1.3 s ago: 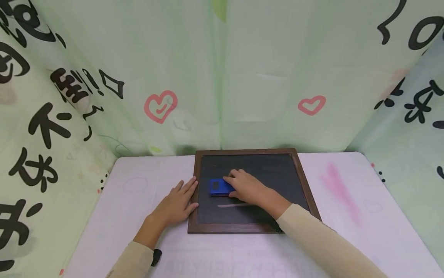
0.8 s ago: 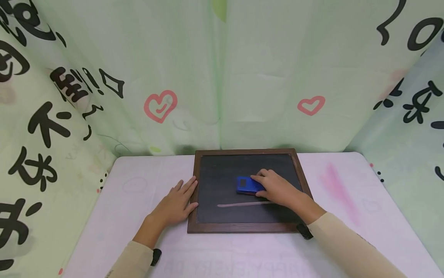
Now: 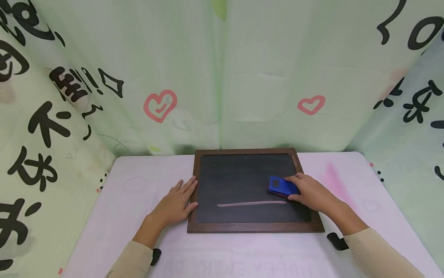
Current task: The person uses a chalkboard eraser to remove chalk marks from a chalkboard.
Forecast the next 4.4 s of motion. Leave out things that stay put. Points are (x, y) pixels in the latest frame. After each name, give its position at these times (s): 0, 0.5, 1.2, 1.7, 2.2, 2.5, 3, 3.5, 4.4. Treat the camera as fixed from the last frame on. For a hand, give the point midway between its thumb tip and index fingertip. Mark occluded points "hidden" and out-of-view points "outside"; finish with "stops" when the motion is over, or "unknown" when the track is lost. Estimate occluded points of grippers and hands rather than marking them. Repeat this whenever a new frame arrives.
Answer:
blue chalkboard eraser: (282, 187) (282, 190) (274, 199) (258, 203) (226, 205) (212, 208) (209, 210) (232, 204) (285, 199)
right hand: (290, 188) (290, 190) (282, 199) (266, 201) (235, 204) (222, 206) (220, 207) (242, 202) (293, 199)

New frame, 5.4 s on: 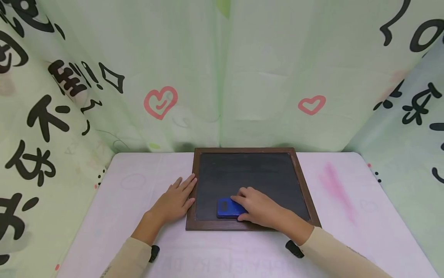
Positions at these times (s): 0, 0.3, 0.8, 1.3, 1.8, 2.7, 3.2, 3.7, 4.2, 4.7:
blue chalkboard eraser: (231, 208) (217, 211) (207, 211) (207, 208) (226, 204) (277, 190) (282, 188) (289, 177) (327, 165) (341, 175)
right hand: (240, 207) (226, 210) (217, 209) (218, 207) (236, 202) (285, 189) (290, 188) (297, 178) (331, 168) (347, 175)

